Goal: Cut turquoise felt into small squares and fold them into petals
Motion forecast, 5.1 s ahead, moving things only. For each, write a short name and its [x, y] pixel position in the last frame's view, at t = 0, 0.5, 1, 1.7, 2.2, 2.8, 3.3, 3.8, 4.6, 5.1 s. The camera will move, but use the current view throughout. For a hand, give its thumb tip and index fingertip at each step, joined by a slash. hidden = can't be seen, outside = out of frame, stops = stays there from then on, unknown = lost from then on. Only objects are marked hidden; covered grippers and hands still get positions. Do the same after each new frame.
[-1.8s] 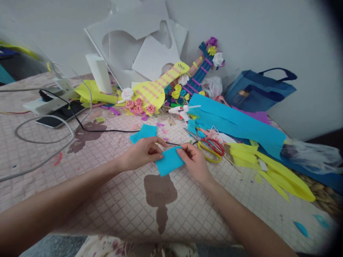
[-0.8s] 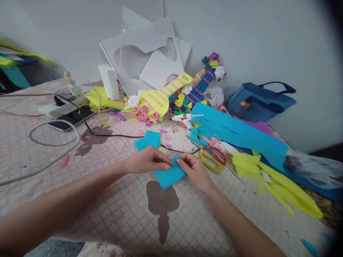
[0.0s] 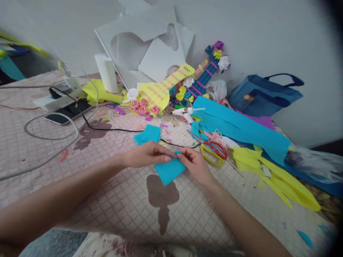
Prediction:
turquoise felt square: [170, 170] [171, 164] [169, 157] [171, 151] [171, 147] [172, 150] [172, 152] [172, 151] [171, 146] [172, 152]
left hand: [171, 161]/[177, 159] [169, 162]/[176, 156] [167, 154]/[174, 148] [167, 150]/[173, 143] [166, 146]/[172, 139] [168, 148]/[174, 140] [169, 151]/[175, 144] [168, 150]/[174, 143] [167, 146]/[173, 138] [168, 151]/[173, 144]
right hand: [177, 154]/[180, 160] [182, 148]/[180, 155] [183, 149]/[179, 152] [173, 158]/[170, 161] [166, 165]/[166, 170] [181, 149]/[179, 158] [191, 142]/[185, 152] [179, 150]/[178, 158] [174, 155]/[173, 153] [191, 141]/[185, 151]

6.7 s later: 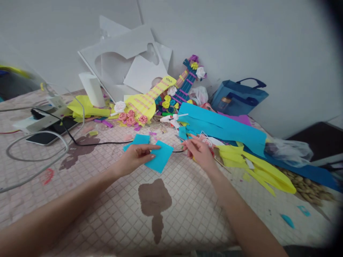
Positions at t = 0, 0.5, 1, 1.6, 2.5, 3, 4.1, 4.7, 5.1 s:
turquoise felt square: [160, 157] [157, 155] [152, 144] [143, 128] [145, 129] [148, 133] [149, 133] [149, 133] [151, 135]
scissors with red and yellow handles: hidden [198, 150] [187, 156] [161, 172] [161, 172] [161, 170] [163, 169] stops
left hand: [156, 158]/[161, 149] [153, 153]/[157, 150] [148, 143]/[151, 139] [140, 134]/[141, 126] [140, 134]/[142, 127] [144, 139]/[146, 130] [146, 140]/[146, 130] stops
right hand: [186, 144]/[183, 147] [195, 153]/[201, 149] unknown

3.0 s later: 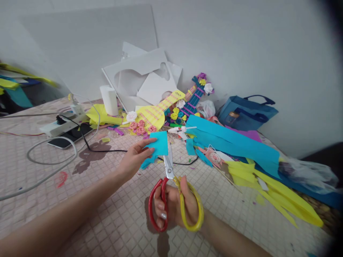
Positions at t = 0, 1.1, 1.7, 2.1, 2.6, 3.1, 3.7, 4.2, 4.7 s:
turquoise felt square: [159, 143] [159, 143] [159, 143] [161, 146] [161, 145] [161, 145] [163, 148] [163, 148] [165, 151]
scissors with red and yellow handles: [171, 183] [173, 182] [173, 182] [174, 180] [176, 180] [175, 180] [177, 178] [178, 178] [179, 176]
left hand: [155, 149]/[156, 140] [156, 150]/[156, 140] [156, 150]/[156, 140] [157, 152]/[158, 142] [158, 152]/[159, 142] [157, 152]/[158, 141] [159, 155]/[161, 145] [159, 154]/[160, 144] [161, 158]/[163, 148]
right hand: [184, 174]/[158, 197] [183, 175]/[166, 197] [184, 176]/[167, 198] [185, 173]/[165, 195] [187, 173]/[169, 197] [188, 175]/[167, 196] [189, 172]/[169, 194] [188, 174]/[169, 194] [189, 169]/[171, 190]

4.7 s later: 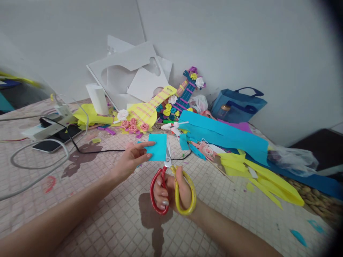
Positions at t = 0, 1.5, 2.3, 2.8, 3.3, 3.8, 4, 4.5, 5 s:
turquoise felt square: [157, 148] [158, 150] [152, 147] [150, 147] [165, 164] [163, 165] [159, 165] stops
scissors with red and yellow handles: [169, 171] [172, 170] [201, 153] [215, 158] stops
left hand: [153, 155]/[155, 145] [153, 157]/[156, 146] [149, 152]/[151, 143] [147, 150]/[149, 141] unknown
right hand: [180, 164]/[163, 185] [183, 165]/[167, 182] [200, 156]/[203, 151] [212, 153]/[216, 153] [170, 162]/[169, 166] [167, 161]/[170, 165] [166, 156]/[168, 154] [173, 173]/[167, 173] [172, 165]/[170, 167]

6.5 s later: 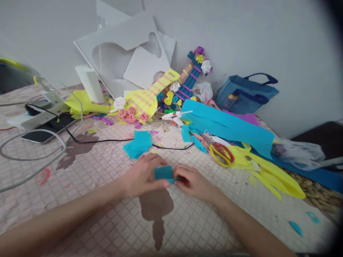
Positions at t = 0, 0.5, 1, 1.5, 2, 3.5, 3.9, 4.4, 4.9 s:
turquoise felt square: [164, 173] [171, 162] [163, 173] stops
left hand: [166, 178]/[166, 164] [160, 165]/[164, 167] [155, 180]/[161, 179] [155, 182]/[157, 184] [161, 178]/[160, 180] [155, 184]/[159, 183] [160, 180]/[160, 183] [160, 179]/[161, 181] [160, 178]/[162, 180]
right hand: [178, 183]/[175, 183] [181, 167]/[175, 168] [174, 181]/[170, 182] [173, 183]/[171, 187] [173, 183]/[172, 186] [172, 185]/[171, 188] [168, 184]/[168, 185] stops

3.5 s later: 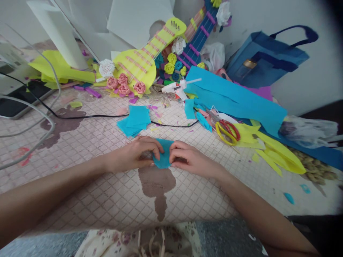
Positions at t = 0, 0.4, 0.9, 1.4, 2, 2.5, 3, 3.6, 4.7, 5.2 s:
left hand: [156, 163]/[160, 162] [160, 159]/[160, 162] stops
right hand: [173, 164]/[172, 167] [170, 162]/[169, 164] [170, 161]/[170, 163] [169, 160]/[169, 161] [170, 160]/[168, 159] [170, 160]/[169, 160] stops

